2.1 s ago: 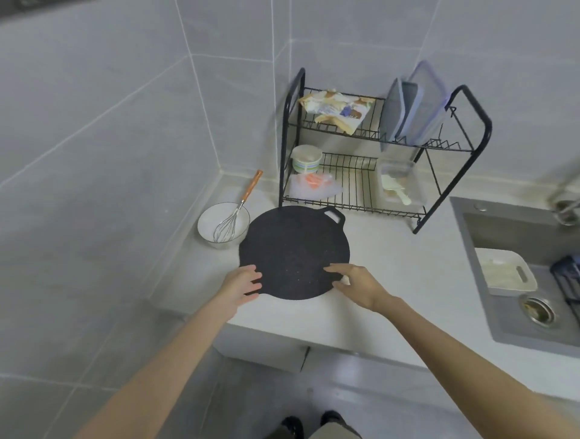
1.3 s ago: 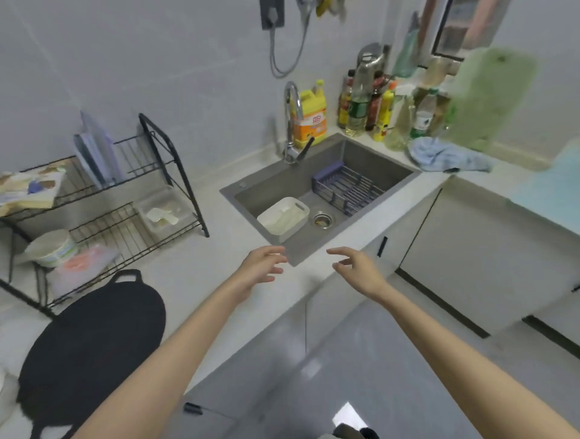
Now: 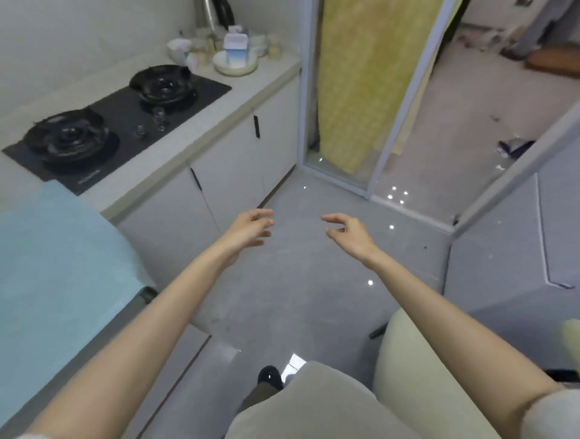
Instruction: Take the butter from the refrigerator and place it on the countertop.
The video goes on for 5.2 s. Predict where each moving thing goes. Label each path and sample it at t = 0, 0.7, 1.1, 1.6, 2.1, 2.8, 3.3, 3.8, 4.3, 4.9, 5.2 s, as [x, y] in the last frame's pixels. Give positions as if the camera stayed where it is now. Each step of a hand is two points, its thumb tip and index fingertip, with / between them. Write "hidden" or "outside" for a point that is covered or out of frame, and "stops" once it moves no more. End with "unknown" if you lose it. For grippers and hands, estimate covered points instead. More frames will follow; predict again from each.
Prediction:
white upper refrigerator door: [564, 204] [564, 204] [564, 204] [564, 204] [564, 204] outside outside outside outside outside outside
left hand: [272, 220]/[275, 212] [435, 132]/[441, 132] [504, 98]/[511, 100] [555, 62]/[572, 59] outside outside [569, 55]/outside [498, 64]/[511, 61] [481, 77]/[505, 70] [521, 35]/[542, 17] outside
right hand: [330, 231]/[323, 218] [476, 184]/[482, 175] [531, 152]/[539, 146] [560, 113]/[579, 112] outside outside [533, 93]/[573, 76] [467, 87]/[500, 74] [445, 101]/[479, 91] [470, 88]/[504, 69] outside

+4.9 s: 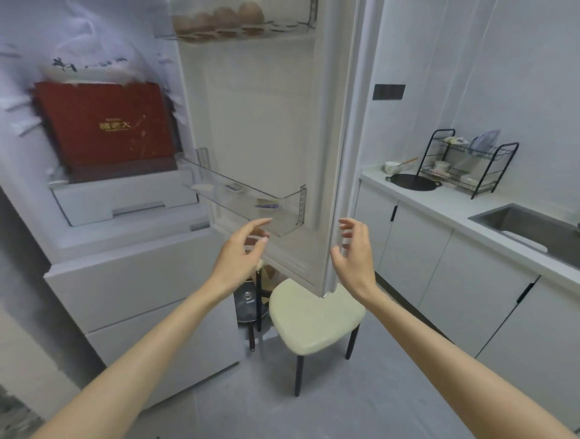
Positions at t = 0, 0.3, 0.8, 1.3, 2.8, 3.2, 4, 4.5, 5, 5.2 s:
small blue and gold butter packet: [235, 187] [235, 187] [235, 187] [241, 183] [338, 187] [460, 237] [501, 195] [481, 184] [458, 179] [449, 181]
small blue and gold butter packet: [266, 204] [266, 204] [266, 204] [267, 199] [395, 201] [532, 260] [549, 204] [514, 190] [488, 180] [474, 181]
left hand: [265, 236]/[273, 217] [229, 172]/[238, 157] [241, 179]/[246, 167] [231, 195]/[245, 185] [339, 206]/[342, 179] [464, 257]/[463, 227] [504, 203]/[504, 188] [484, 189]/[483, 180] [461, 182]/[459, 177] [452, 184]/[450, 179]
right hand: [336, 245]/[339, 221] [292, 168]/[279, 157] [257, 208]/[255, 193] [265, 210]/[262, 197] [386, 210]/[385, 189] [519, 268]/[516, 242] [543, 211]/[538, 197] [510, 195]/[508, 187] [485, 185]/[483, 180] [469, 187]/[469, 182]

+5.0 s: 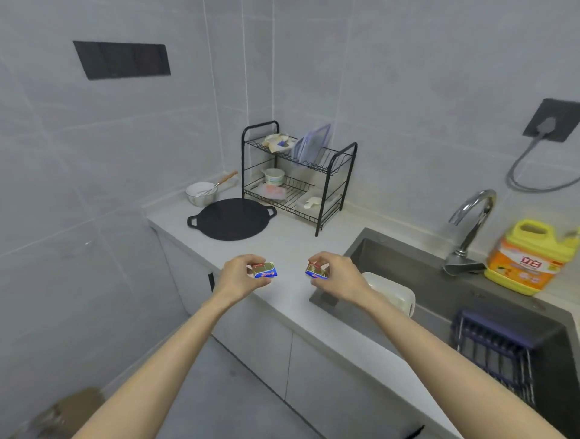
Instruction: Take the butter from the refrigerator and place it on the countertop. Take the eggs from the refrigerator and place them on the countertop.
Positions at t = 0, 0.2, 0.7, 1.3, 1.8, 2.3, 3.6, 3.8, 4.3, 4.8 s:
small blue and gold butter packet: [265, 271] [260, 254] [259, 243] [260, 245] [260, 245] [260, 245] hidden hidden hidden hidden
small blue and gold butter packet: [317, 271] [300, 252] [282, 238] [273, 244] [273, 244] [273, 244] hidden hidden hidden hidden
left hand: [270, 281]/[266, 263] [265, 262]/[262, 248] [260, 248]/[260, 239] [258, 233]/[255, 226] [217, 236]/[214, 225] [35, 431]/[10, 404] unknown
right hand: [314, 280]/[310, 262] [296, 262]/[294, 249] [280, 245]/[282, 236] [280, 232]/[279, 227] [250, 236]/[241, 228] [131, 368]/[102, 362] unknown

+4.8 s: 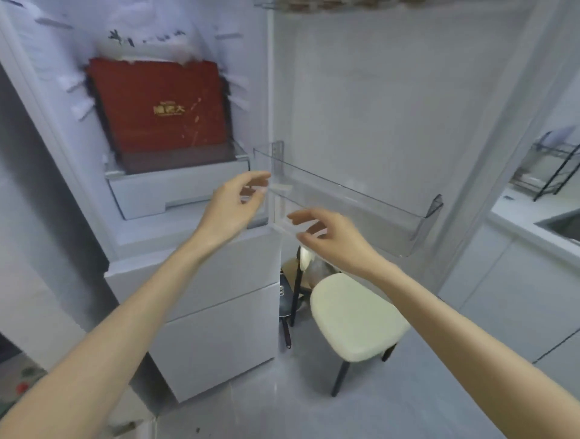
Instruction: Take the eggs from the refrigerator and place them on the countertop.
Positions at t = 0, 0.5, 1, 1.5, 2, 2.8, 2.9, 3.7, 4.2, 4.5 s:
left hand: [264, 189]/[271, 174] outside outside outside outside outside outside outside outside outside
right hand: [299, 233]/[288, 218] [344, 66]/[332, 40] outside outside outside outside outside outside outside outside

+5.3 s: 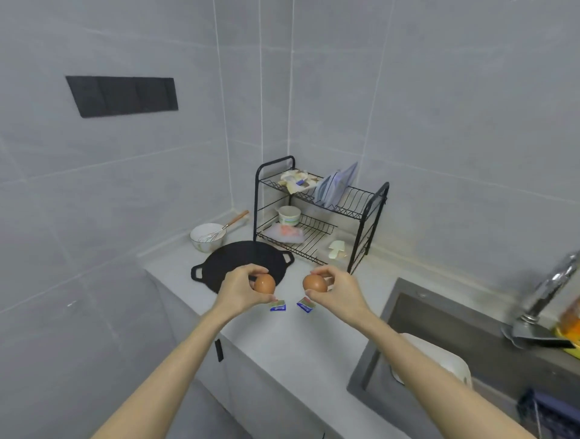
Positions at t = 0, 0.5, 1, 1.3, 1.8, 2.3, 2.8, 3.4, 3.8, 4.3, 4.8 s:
brown egg: [264, 284] [278, 281] [283, 288] [283, 288] [285, 289] [285, 289] [285, 289] [285, 289] hidden hidden hidden
brown egg: [314, 284] [298, 278] [295, 285] [296, 286] [300, 284] [300, 284] [300, 284] [300, 284] hidden hidden hidden
left hand: [278, 300]/[270, 273] [282, 286]/[282, 271] [285, 290]/[286, 276] [286, 290]/[285, 277] [280, 280]/[278, 268] [264, 272]/[264, 260] [158, 384]/[150, 352] unknown
right hand: [308, 294]/[310, 275] [292, 281]/[296, 272] [290, 287]/[293, 279] [290, 287]/[293, 280] [296, 276]/[299, 269] [300, 280]/[292, 272] [215, 375]/[193, 357] unknown

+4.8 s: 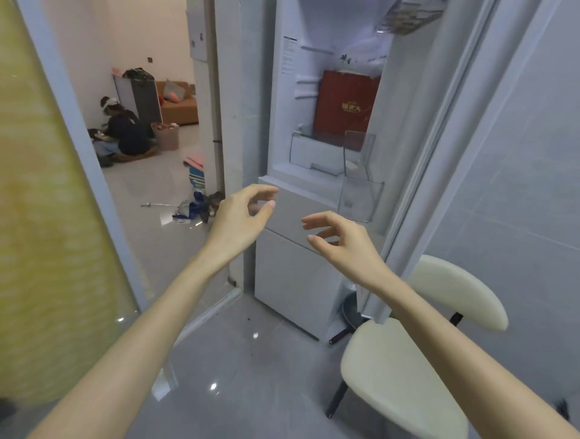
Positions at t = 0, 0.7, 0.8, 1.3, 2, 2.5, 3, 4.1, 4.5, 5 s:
brown egg: hidden [397, 21] [397, 21] [397, 21] [397, 21] [397, 21] [396, 18] outside outside [338, 75]
brown egg: hidden [403, 16] [403, 16] [403, 16] [403, 16] [403, 16] [405, 11] outside outside [399, 118]
left hand: [271, 201]/[278, 188] [247, 122]/[256, 115] [255, 107]/[263, 100] [285, 38]/[295, 29] outside [397, 3]/outside [399, 16]/[410, 17] outside outside [338, 84]/[356, 63]
right hand: [310, 236]/[302, 223] [268, 143]/[265, 132] [275, 129]/[273, 119] [295, 55]/[294, 44] outside [386, 15]/[402, 11] [391, 20]/[404, 17] outside outside [375, 110]/[477, 76]

